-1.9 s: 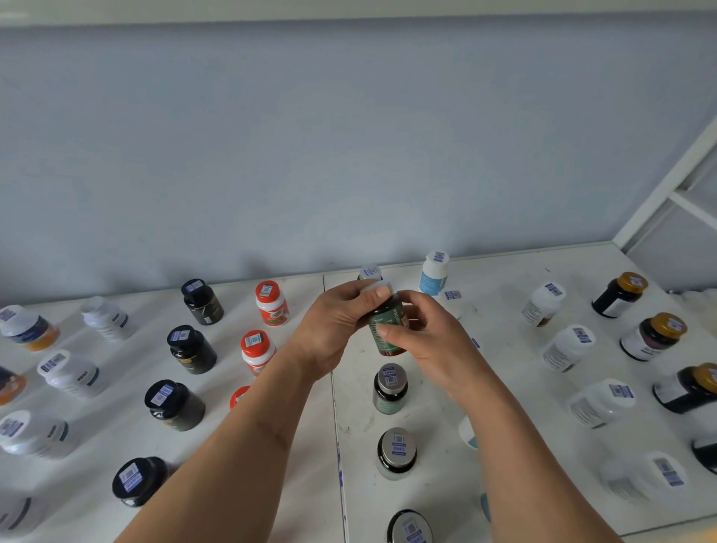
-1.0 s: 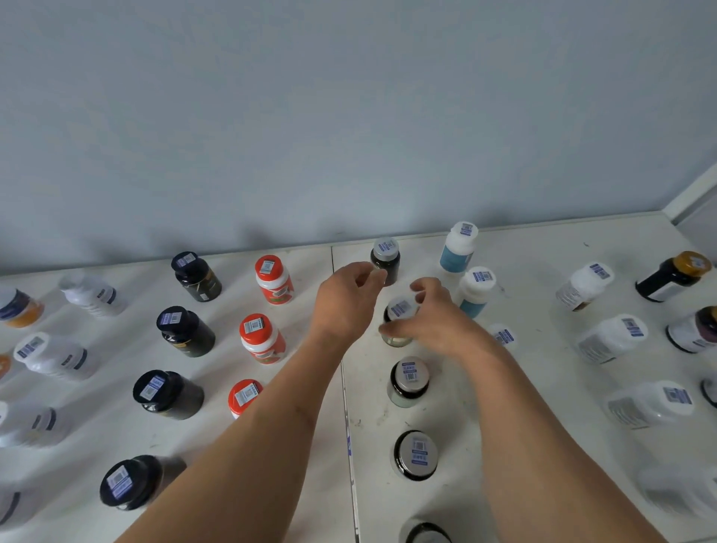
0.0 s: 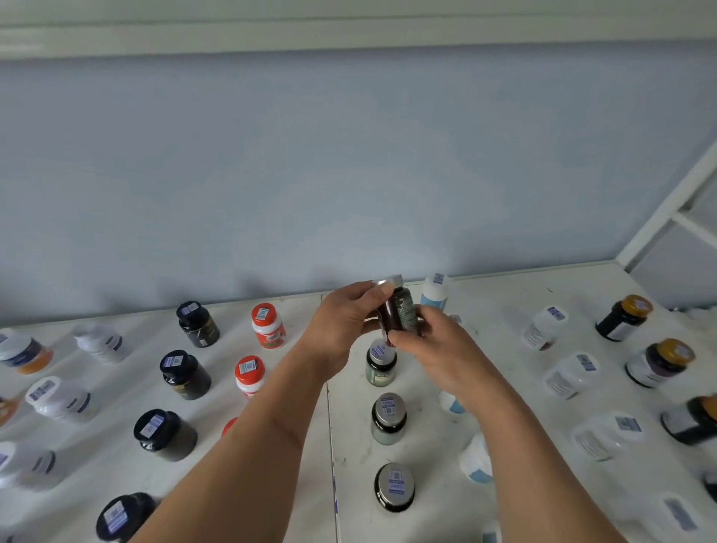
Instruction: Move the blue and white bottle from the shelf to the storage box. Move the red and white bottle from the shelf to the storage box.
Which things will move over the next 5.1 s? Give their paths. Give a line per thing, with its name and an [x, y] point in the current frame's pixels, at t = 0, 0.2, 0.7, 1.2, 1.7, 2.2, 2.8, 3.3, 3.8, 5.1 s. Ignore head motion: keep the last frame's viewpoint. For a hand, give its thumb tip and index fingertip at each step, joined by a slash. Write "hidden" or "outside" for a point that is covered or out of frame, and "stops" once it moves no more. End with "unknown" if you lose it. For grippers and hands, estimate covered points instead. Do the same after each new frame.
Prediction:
dark green bottle with silver cap: [398, 308] [404, 325] [364, 383] outside hidden hidden hidden outside hidden hidden
left hand: [390, 286]/[397, 297] [392, 296]/[403, 305] [373, 329]/[380, 331] outside outside unknown
right hand: [387, 332]/[396, 316] [384, 343]/[403, 320] [358, 373]/[374, 349] outside/[255, 517] outside unknown

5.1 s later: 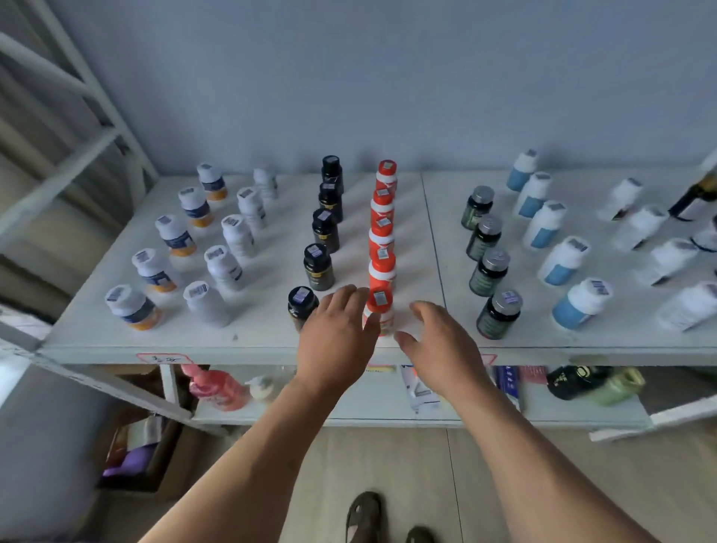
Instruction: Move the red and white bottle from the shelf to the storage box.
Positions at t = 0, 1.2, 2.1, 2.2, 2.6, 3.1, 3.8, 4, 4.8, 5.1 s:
red and white bottle: [380, 309] [398, 290] [383, 311] stops
red and white bottle: [382, 266] [382, 266] [382, 266] [382, 266] [382, 272] [387, 241] [392, 231] [389, 226] [381, 272] [380, 271]
left hand: [375, 311]/[364, 295] [401, 272]/[400, 278] [371, 278]/[362, 266] [371, 280]/[365, 270] [376, 239]/[366, 238] [391, 221]/[386, 231] [393, 210]/[394, 221] [390, 211]/[391, 222] [379, 219]/[377, 220] [381, 210]/[378, 211]
right hand: [396, 331]/[411, 306] [385, 311]/[405, 291] [364, 324]/[384, 298] [363, 329]/[383, 299] [376, 283]/[385, 262] [385, 247]/[389, 237] [387, 234]/[395, 235] [382, 238]/[397, 233] [370, 286]/[382, 260] [386, 233]/[402, 224]

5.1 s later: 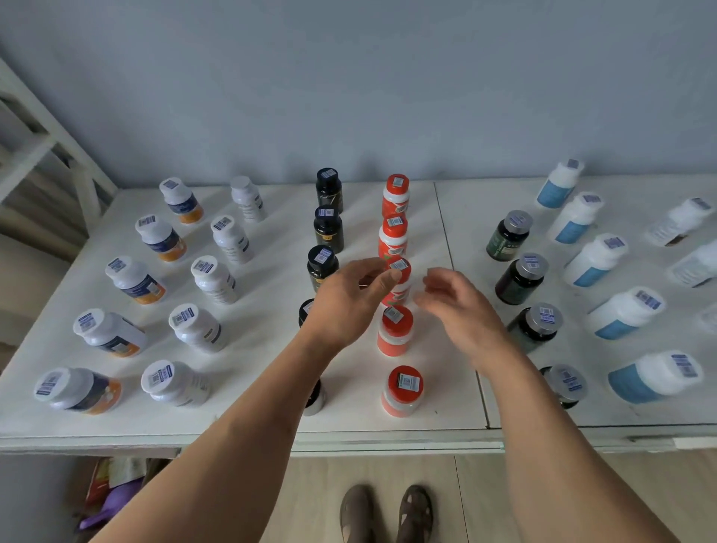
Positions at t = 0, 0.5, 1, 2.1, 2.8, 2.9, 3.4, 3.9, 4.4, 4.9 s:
red and white bottle: [397, 280] [408, 263] [415, 246] [398, 273] [397, 281] stops
red and white bottle: [392, 236] [392, 236] [392, 236] [392, 236] [394, 237] [400, 228] [410, 214] [410, 192] [413, 197] [399, 218]
left hand: [400, 266]/[393, 257] [415, 233]/[406, 236] [417, 222]/[412, 232] [386, 233]/[373, 217] [388, 211]/[377, 199] [388, 199]/[375, 194] [415, 187]/[409, 197] [420, 162]/[418, 176] [418, 176]/[416, 185] [387, 180]/[371, 184]
right hand: [405, 290]/[422, 268] [390, 263]/[409, 246] [400, 255]/[413, 245] [384, 292]/[400, 259] [382, 239]/[391, 223] [383, 229]/[399, 214] [394, 233]/[408, 215] [402, 199]/[420, 193] [398, 215]/[422, 198] [381, 226]/[398, 204]

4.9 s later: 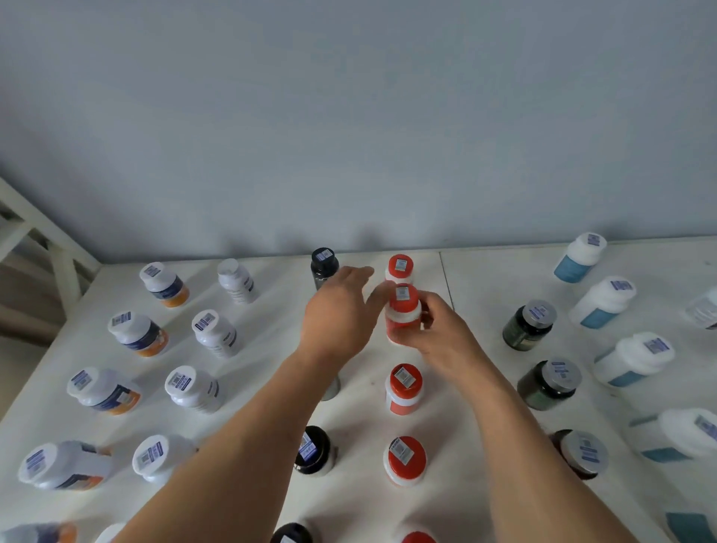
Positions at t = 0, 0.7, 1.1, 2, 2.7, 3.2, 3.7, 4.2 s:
red and white bottle: [403, 312] [397, 328] stops
red and white bottle: [399, 270] [400, 277] [405, 269] [410, 249] [409, 254] [402, 271] [397, 280] [397, 280]
left hand: [388, 279]/[370, 276] [390, 266]/[377, 249] [419, 249]/[410, 251] [411, 225]/[415, 234] [413, 240]/[418, 234] [379, 252]/[371, 241] [382, 280]/[372, 275] [326, 415]/[322, 394]
right hand: [383, 326]/[401, 294] [388, 284]/[406, 258] [390, 273]/[410, 257] [402, 270]/[424, 255] [398, 267]/[413, 242] [384, 283]/[408, 256] [396, 288]/[420, 252] [377, 410]/[386, 366]

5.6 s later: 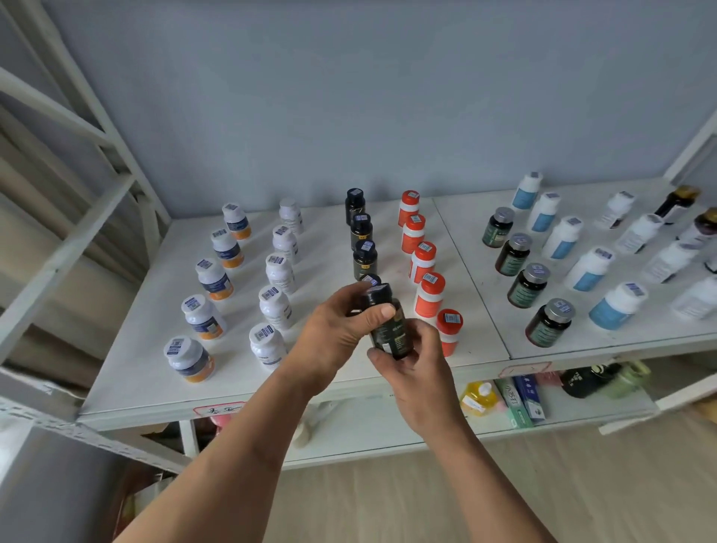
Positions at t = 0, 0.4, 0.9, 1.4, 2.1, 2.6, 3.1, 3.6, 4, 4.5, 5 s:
black bottle with gold label: [388, 321] [379, 323] [371, 342] stops
black bottle with gold label: [371, 282] [371, 282] [371, 282] [371, 282] [367, 264] [366, 252] [367, 255] [367, 268] [368, 293] [369, 301] [369, 301]
left hand: [395, 309]/[382, 290] [375, 318]/[375, 299] [349, 337]/[341, 332] [344, 302]/[339, 292] [372, 248]/[371, 250] [361, 238]/[368, 238] [359, 239]/[368, 239] [357, 237]/[360, 236] [353, 266]/[346, 258] [352, 258]/[345, 250] [351, 230]/[349, 238]
right hand: [368, 353]/[390, 328] [361, 352]/[382, 327] [358, 361]/[372, 333] [369, 297]/[379, 285] [359, 271]/[370, 261] [357, 265]/[368, 255] [360, 262]/[368, 250] [355, 282]/[365, 252] [355, 314]/[368, 283] [356, 291]/[373, 265] [355, 261]/[366, 255]

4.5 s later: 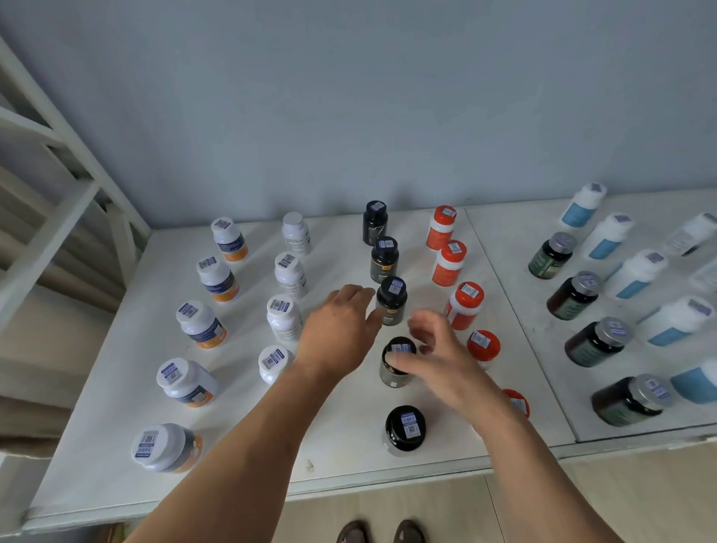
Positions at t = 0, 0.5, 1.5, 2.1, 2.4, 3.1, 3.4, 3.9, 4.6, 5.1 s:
black bottle with gold label: [391, 300] [389, 294] [407, 257] [394, 282] [395, 303] stops
black bottle with gold label: [384, 259] [384, 259] [384, 259] [384, 259] [384, 259] [384, 259] [386, 248] [405, 232] [415, 233] [406, 238]
left hand: [379, 309]/[369, 294] [378, 269]/[375, 279] [400, 243]/[406, 240] [381, 247]/[377, 247] [370, 280]/[359, 271] [367, 250]/[359, 242] [374, 227]/[374, 233] [404, 214]/[410, 220] [409, 215]/[416, 224] [375, 209]/[378, 224]
right hand: [386, 358]/[406, 317] [379, 303]/[392, 292] [401, 271]/[411, 255] [382, 296]/[390, 262] [384, 316]/[395, 283] [380, 260]/[400, 236] [376, 256]/[386, 249] [392, 253]/[409, 241] [398, 251]/[422, 233] [392, 251]/[403, 222]

